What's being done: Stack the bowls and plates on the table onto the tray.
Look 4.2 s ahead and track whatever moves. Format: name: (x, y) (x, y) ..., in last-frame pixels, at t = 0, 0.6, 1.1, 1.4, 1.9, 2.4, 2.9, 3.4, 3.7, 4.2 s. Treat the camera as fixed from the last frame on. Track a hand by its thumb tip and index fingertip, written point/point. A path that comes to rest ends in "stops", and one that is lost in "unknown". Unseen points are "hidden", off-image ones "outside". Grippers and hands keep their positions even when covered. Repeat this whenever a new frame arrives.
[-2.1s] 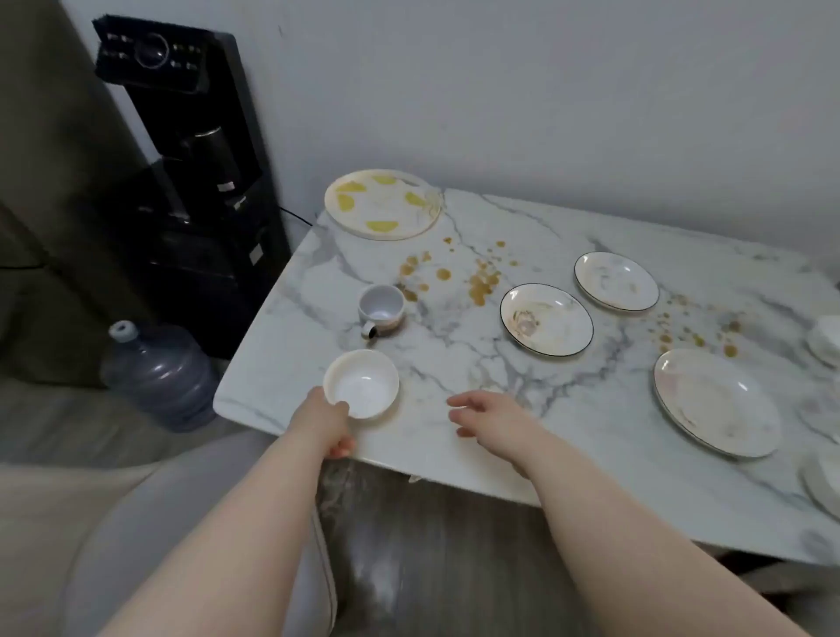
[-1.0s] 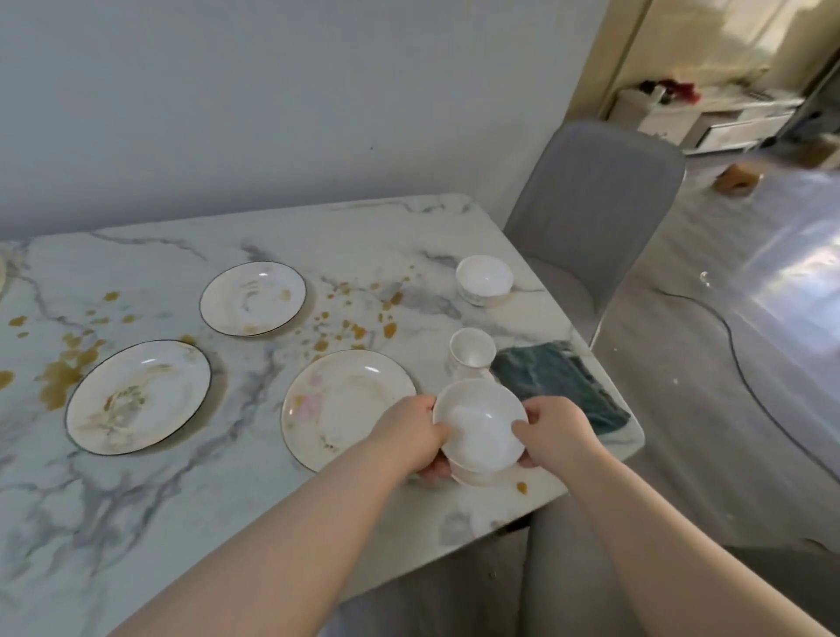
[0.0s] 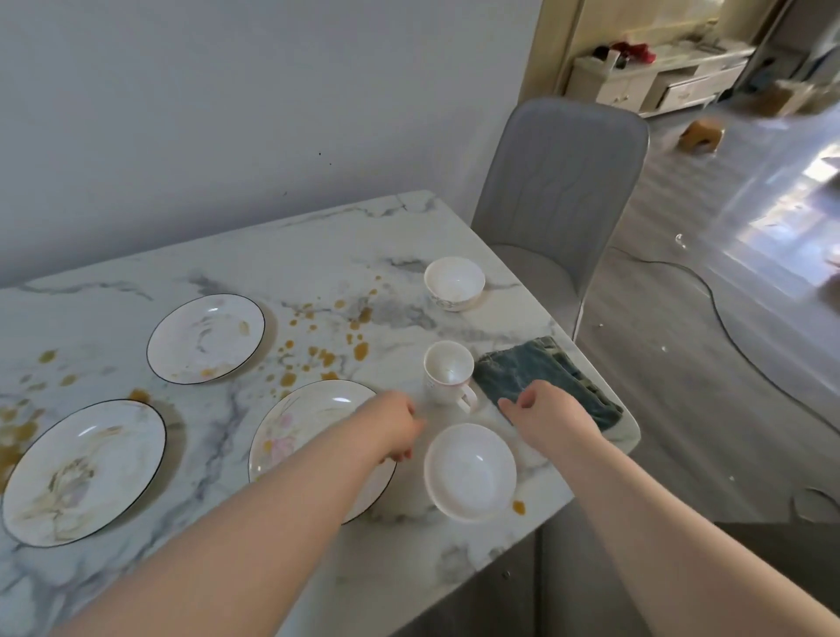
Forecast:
white bowl: (470, 472) (470, 472) (470, 472) (470, 472) (470, 472) (470, 472) (444, 511) hidden hidden hidden
white bowl: (454, 282) (454, 282) (453, 271) (460, 278) (471, 444) (468, 459) (435, 460) (127, 625) outside outside
left hand: (421, 419)/(422, 418) (428, 294)/(422, 289) (428, 270)/(428, 267) (420, 285)/(428, 276) (419, 468)/(434, 465) (423, 479)/(430, 491) (392, 476)/(401, 486) outside outside outside/(2, 588)
right hand: (503, 397)/(522, 407) (488, 283)/(488, 286) (490, 279)/(478, 284) (503, 282)/(499, 292) (522, 459)/(524, 469) (519, 465)/(517, 467) (464, 470)/(455, 456) (168, 609)/(165, 617) outside (113, 552)/(151, 581)

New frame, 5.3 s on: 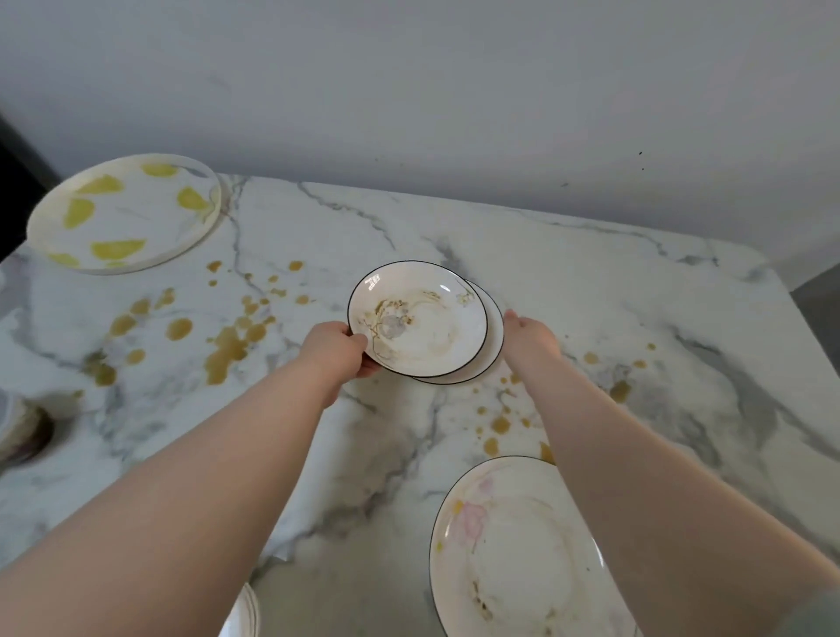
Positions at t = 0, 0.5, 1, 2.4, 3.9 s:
white bowl: (236, 615) (236, 615) (236, 615) (236, 615) (208, 622)
small black-rimmed plate with brown smears: (417, 318) (440, 324) (437, 328) (546, 596) outside
small black-rimmed plate: (488, 344) (488, 344) hidden outside hidden
left hand: (356, 343)/(369, 342) (380, 345)/(393, 348) (384, 348)/(380, 355) (456, 563)/(454, 579) outside/(149, 619)
right hand: (510, 310)/(506, 335) (509, 326)/(496, 327) (508, 331)/(503, 334) outside/(647, 635) (237, 621)/(251, 608)

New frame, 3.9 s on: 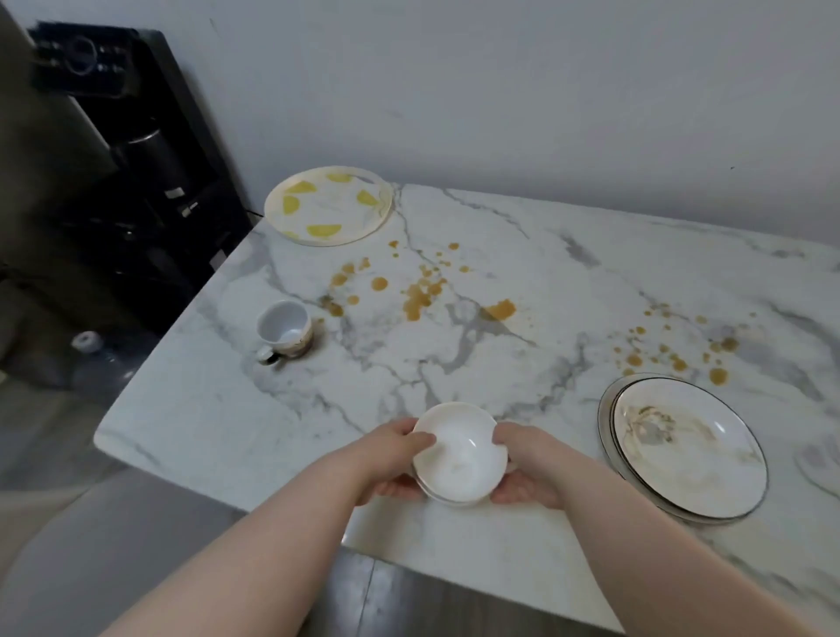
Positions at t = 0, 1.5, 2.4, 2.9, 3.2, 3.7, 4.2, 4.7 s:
white bowl: hidden hidden (629, 407) (400, 235) (332, 197) (319, 201) (324, 190) (323, 191)
white bowl: (459, 450) (692, 428) (631, 356) (404, 196) (333, 165) (319, 174) (323, 166) (322, 167)
white bowl: hidden hidden hidden (399, 249) (333, 208) (320, 210) (325, 200) (323, 201)
small black-rimmed plate with brown smears: (689, 447) (689, 447) (630, 427) (391, 259) (324, 217) (315, 219) (322, 211) (322, 211)
large plate with pink flower: (608, 427) (608, 427) (624, 453) (390, 279) (324, 232) (316, 231) (320, 222) (320, 224)
round lemon-pattern tray: (328, 205) (328, 205) (328, 205) (328, 205) (328, 205) (328, 205) (328, 205) (338, 241)
left hand: (430, 439)/(437, 432) (621, 394)/(611, 404) (560, 387)/(548, 384) (345, 236)/(340, 238) (285, 197)/(283, 201) (281, 200)/(280, 207) (281, 187)/(284, 201) (270, 219)/(269, 222)
right hand: (490, 442)/(485, 446) (789, 437)/(777, 457) (684, 388)/(692, 407) (450, 235)/(453, 246) (373, 197)/(375, 204) (353, 195)/(355, 207) (353, 189)/(355, 204) (380, 225)/(392, 222)

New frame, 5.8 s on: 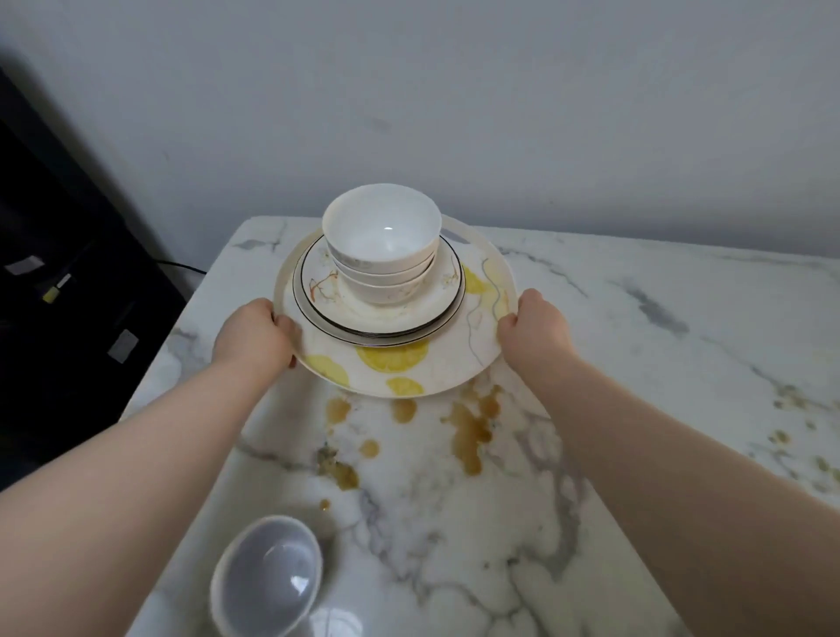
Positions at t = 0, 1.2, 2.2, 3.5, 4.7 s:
white bowl: (383, 277) (655, 321) (687, 322) stops
white bowl: (382, 227) (670, 281) (705, 286) stops
white bowl: (385, 296) (658, 336) (668, 333) stops
small black-rimmed plate with brown smears: (381, 317) (656, 354) (679, 350) stops
large plate with pink flower: (379, 341) (634, 373) (605, 349) stops
round lemon-pattern tray: (396, 352) (644, 384) (686, 370) stops
coffee cup with dark base: (266, 578) (266, 578) (266, 578) (692, 404) (686, 388)
left hand: (279, 319)/(283, 336) (566, 349)/(568, 359) outside/(189, 628) (669, 428)/(686, 463) (645, 392)/(655, 415)
right hand: (516, 314)/(521, 315) (786, 371)/(782, 368) outside/(398, 571) (804, 422)/(755, 423) (715, 355)/(695, 358)

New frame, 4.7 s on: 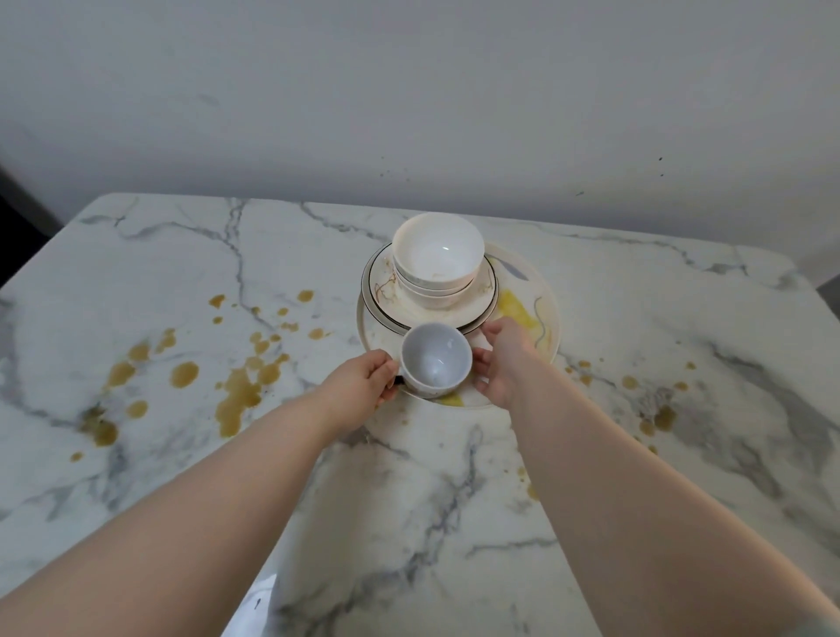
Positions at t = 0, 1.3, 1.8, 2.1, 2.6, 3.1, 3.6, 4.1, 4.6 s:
white bowl: (436, 288) (436, 288) (436, 288) (436, 288) (436, 288) (436, 288) (443, 286) (442, 283) (198, 299)
white bowl: (438, 251) (438, 251) (438, 251) (438, 251) (438, 251) (438, 251) (444, 250) (442, 239) (126, 216)
white bowl: (434, 301) (434, 301) (434, 301) (434, 301) (434, 301) (434, 301) (441, 300) (440, 298) (227, 322)
small black-rimmed plate with brown smears: (432, 315) (432, 315) (432, 315) (432, 315) (432, 315) (432, 315) (448, 315) (444, 317) (223, 372)
large plate with pink flower: (382, 319) (382, 319) (382, 319) (382, 319) (382, 319) (382, 319) (384, 323) (476, 327) (321, 358)
round lemon-pattern tray: (505, 322) (505, 322) (505, 322) (505, 322) (505, 322) (478, 351) (477, 352) (483, 356) (351, 406)
coffee cup with dark base: (434, 359) (445, 367) (445, 367) (445, 367) (445, 367) (445, 367) (436, 361) (433, 370) (207, 486)
white mug with pink rim stripe: hidden outside (731, 341) (568, 287) (528, 311) (519, 317) (519, 315) (534, 314) (429, 310)
left hand: (392, 361)/(391, 383) (648, 600)/(654, 617) (589, 389)/(598, 391) (480, 332)/(487, 338) (377, 348)/(373, 353) (362, 344)/(362, 358) (356, 345)/(359, 361) (344, 350)/(347, 369) (81, 455)/(76, 502)
right hand: (483, 329)/(473, 332) outside (746, 375)/(741, 403) (584, 309)/(582, 329) (542, 337)/(536, 352) (557, 301)/(561, 296) (553, 303)/(554, 306) (565, 300)/(567, 303) (488, 273)/(490, 283)

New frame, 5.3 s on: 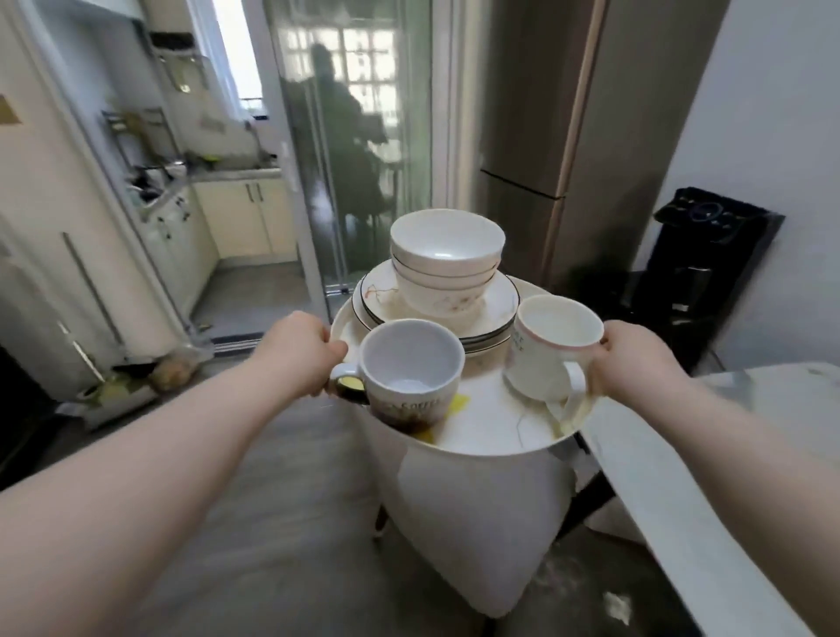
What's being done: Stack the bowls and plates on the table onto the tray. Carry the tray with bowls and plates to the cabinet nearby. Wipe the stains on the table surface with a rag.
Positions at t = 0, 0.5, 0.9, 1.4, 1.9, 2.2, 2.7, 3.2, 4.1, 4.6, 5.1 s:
white bowl: (445, 278) outside outside outside outside outside outside hidden hidden hidden hidden
white bowl: (446, 240) outside outside outside outside outside outside outside hidden hidden hidden
white bowl: (444, 301) outside outside outside outside outside outside hidden hidden hidden hidden
small black-rimmed plate with brown smears: (466, 323) outside outside outside outside outside outside outside hidden hidden hidden
large plate with pink flower: (483, 347) (29, 342) outside outside outside outside outside outside hidden hidden hidden
round lemon-pattern tray: (480, 397) outside outside outside outside outside outside outside hidden hidden hidden
coffee cup with dark base: (409, 372) outside outside outside outside outside outside hidden hidden hidden hidden
white mug with pink rim stripe: (553, 348) (91, 314) outside outside outside outside outside hidden hidden hidden hidden
left hand: (333, 348)/(329, 372) outside outside outside outside outside outside outside outside outside outside
right hand: (595, 347)/(596, 360) (147, 300)/(157, 309) outside outside outside outside outside outside outside unknown

